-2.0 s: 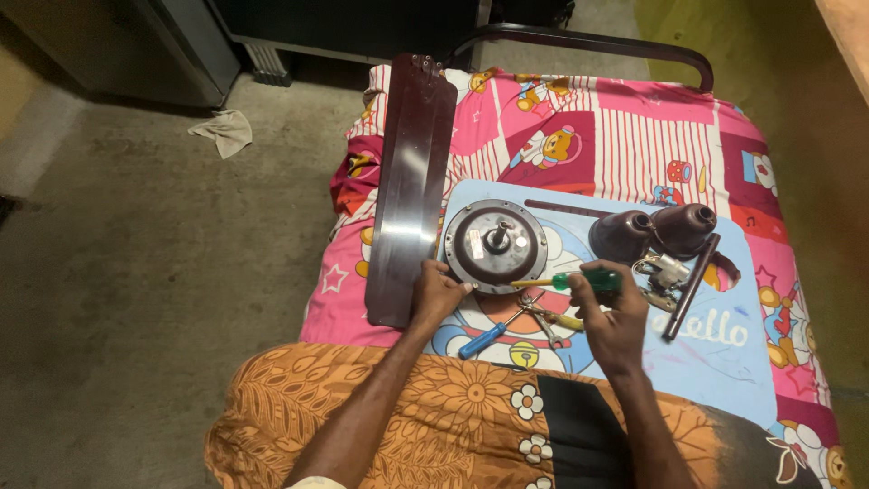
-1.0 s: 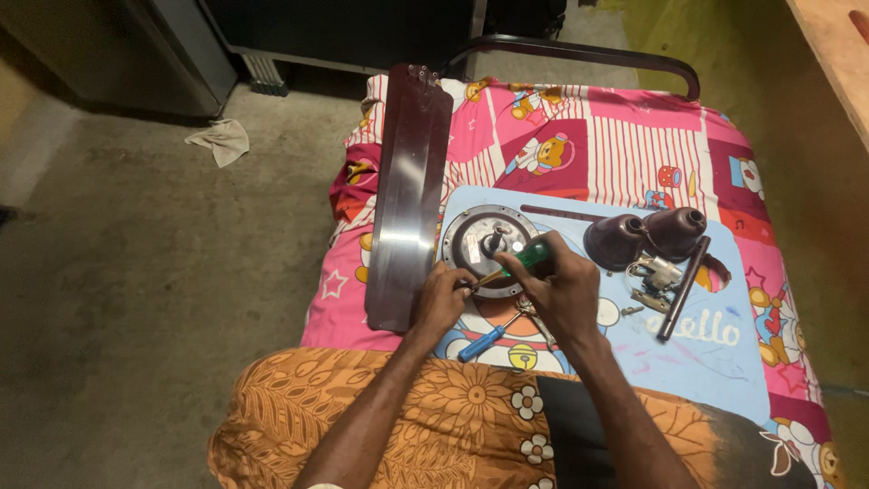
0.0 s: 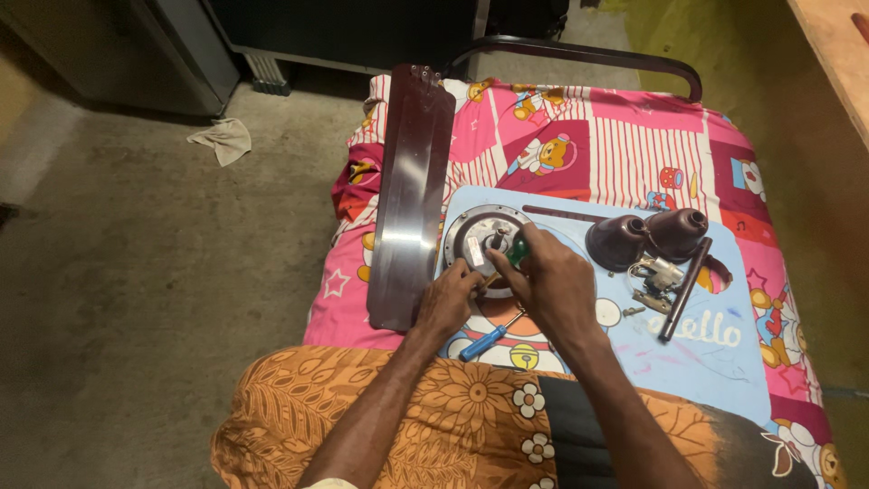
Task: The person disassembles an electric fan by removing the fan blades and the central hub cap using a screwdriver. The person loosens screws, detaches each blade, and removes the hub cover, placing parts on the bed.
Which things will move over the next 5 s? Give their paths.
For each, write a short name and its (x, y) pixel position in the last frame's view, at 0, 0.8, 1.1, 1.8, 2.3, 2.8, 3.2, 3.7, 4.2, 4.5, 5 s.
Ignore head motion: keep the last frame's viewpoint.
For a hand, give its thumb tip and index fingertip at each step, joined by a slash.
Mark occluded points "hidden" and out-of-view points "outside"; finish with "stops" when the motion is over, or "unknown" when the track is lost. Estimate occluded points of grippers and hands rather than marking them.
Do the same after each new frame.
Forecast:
green-handled screwdriver: (509, 262) (503, 257) (498, 261) (502, 256) (496, 264) (496, 265) (501, 266) (484, 283) (516, 265) (502, 266) (501, 265)
left hand: (472, 291)/(480, 289) (480, 295)/(481, 285) (477, 290)/(480, 280) (484, 298)/(486, 290) (485, 305)/(494, 284) (479, 298)/(495, 285) (482, 300)/(495, 284) (482, 298)/(492, 266) (486, 303)/(484, 287) (487, 299)/(483, 284) (490, 296)/(489, 286)
right hand: (489, 256)/(517, 241) (488, 249)/(491, 245) (489, 246)/(484, 256) (503, 218)/(504, 247) (500, 230)/(499, 258) (496, 239)/(503, 264) (503, 242)/(512, 268) (468, 271)/(476, 293) (549, 214)/(537, 245) (508, 230)/(502, 255) (503, 231)/(511, 258)

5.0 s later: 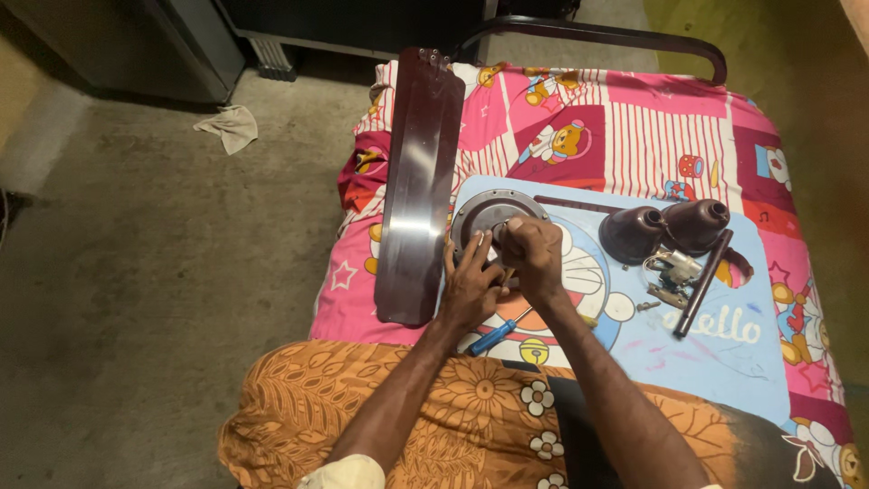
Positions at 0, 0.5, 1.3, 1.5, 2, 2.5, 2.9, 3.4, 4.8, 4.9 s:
green-handled screwdriver: (515, 259) (524, 261) (599, 256) (585, 259) (560, 266) (549, 266) (551, 266) (548, 268) (535, 264) (534, 265)
left hand: (502, 289)/(501, 279) (501, 289)/(498, 277) (510, 288)/(512, 272) (518, 293)/(520, 274) (522, 294)/(521, 284) stops
right hand: (518, 225)/(525, 253) (539, 226)/(526, 248) (647, 227)/(639, 239) (628, 228)/(620, 239) (579, 244)/(574, 252) (551, 246)/(550, 258) (567, 242)/(564, 255) (560, 243)/(555, 256) (535, 239)/(543, 268) (536, 239)/(544, 268)

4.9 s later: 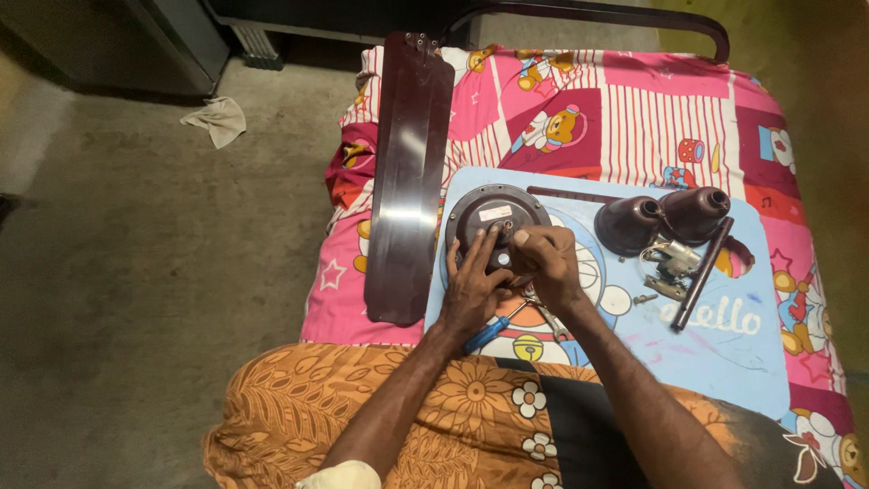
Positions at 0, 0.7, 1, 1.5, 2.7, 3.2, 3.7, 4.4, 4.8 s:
green-handled screwdriver: (525, 264) (508, 262) (515, 265) (502, 259) (503, 259) (501, 256) (500, 254) (525, 241) (604, 227)
left hand: (510, 291)/(511, 280) (502, 291)/(501, 282) (502, 294)/(500, 283) (505, 293)/(511, 268) (496, 291)/(497, 277) (497, 290)/(507, 260) (498, 285)/(502, 279) (482, 276)/(489, 265) (471, 264)/(482, 236)
right hand: (526, 237)/(535, 266) (504, 233)/(497, 240) (520, 229)/(512, 259) (492, 225)/(497, 249) (484, 251)/(505, 239) (507, 284)/(486, 251) (496, 262)/(492, 233) (535, 244)/(537, 210) (624, 223)/(637, 193)

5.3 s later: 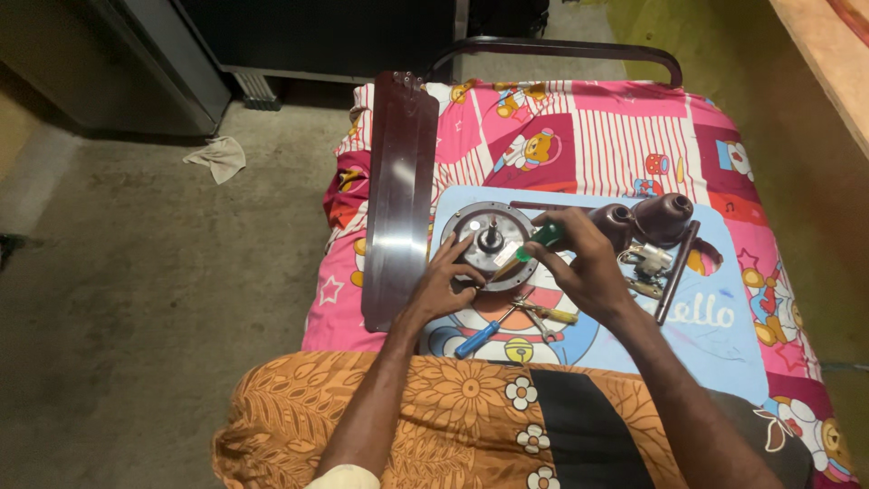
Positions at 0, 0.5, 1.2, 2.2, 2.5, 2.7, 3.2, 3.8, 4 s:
green-handled screwdriver: (523, 254) (512, 255) (507, 251) (489, 255) (478, 261) (500, 256) (526, 296) (510, 272) (513, 273)
left hand: (470, 295)/(480, 284) (474, 297)/(478, 287) (478, 294)/(477, 285) (472, 298)/(479, 284) (488, 298)/(486, 265) (486, 291)/(486, 281) (502, 293)/(493, 286) stops
right hand: (527, 248)/(536, 224) (510, 248)/(526, 226) (499, 234)/(527, 227) (465, 249)/(496, 244) (460, 263)/(477, 249) (487, 253)/(495, 236) (557, 283)/(541, 289) (512, 249)/(515, 275) (513, 251)/(519, 276)

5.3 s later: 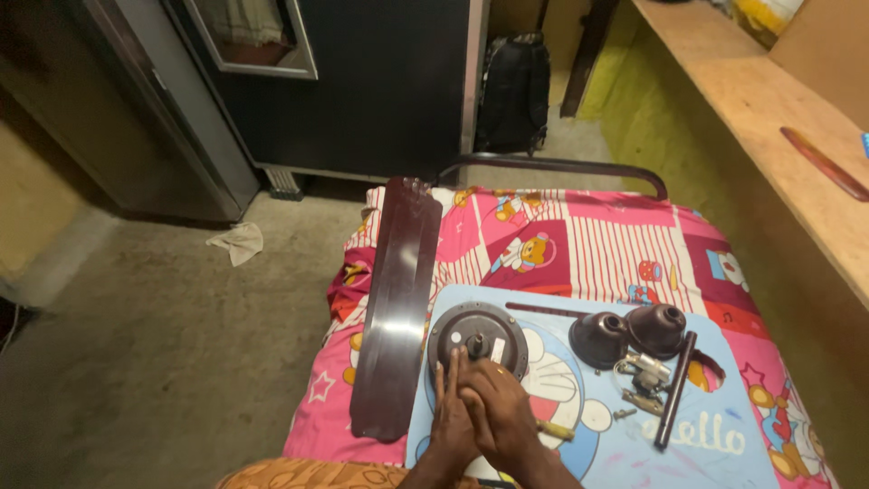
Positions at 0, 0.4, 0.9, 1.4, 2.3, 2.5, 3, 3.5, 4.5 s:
green-handled screwdriver: (486, 397) (510, 396) (500, 390) (501, 383) (496, 380) (498, 378) (527, 354) (545, 351) (520, 371)
left hand: (502, 410)/(485, 366) (484, 403)/(481, 394) (487, 399)/(482, 383) (478, 398)/(477, 388) (487, 405)/(490, 379) (501, 409)/(492, 373) (482, 403)/(474, 388) (480, 396)/(482, 369) (488, 410)/(486, 400)
right hand: (464, 391)/(466, 390) (514, 396)/(507, 406) (485, 385)/(490, 379) (482, 387)/(507, 359) (486, 387)/(484, 362) (496, 387)/(491, 359) (541, 353)/(555, 324) (555, 340)/(566, 313) (522, 361)/(544, 339)

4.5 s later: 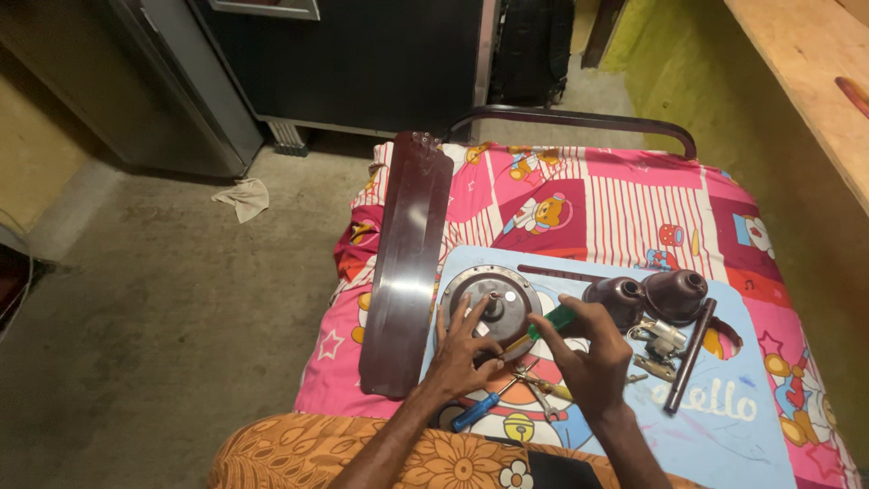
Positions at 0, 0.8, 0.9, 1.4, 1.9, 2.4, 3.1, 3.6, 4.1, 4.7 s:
left hand: (498, 369)/(497, 359) (497, 364)/(496, 357) (498, 363)/(494, 356) (499, 368)/(498, 362) (496, 365)/(495, 358) (499, 368)/(496, 361) (499, 375)/(497, 359) (498, 373)/(493, 345) (505, 372)/(480, 306) (502, 365)/(480, 303)
right hand: (537, 321)/(561, 299) (510, 338)/(528, 315) (509, 339)/(527, 316) (512, 336)/(530, 313) (509, 338)/(527, 318) (524, 322)/(538, 295) (523, 327)/(540, 290) (524, 334)/(539, 299) (530, 339)/(539, 307) (537, 337)/(546, 304)

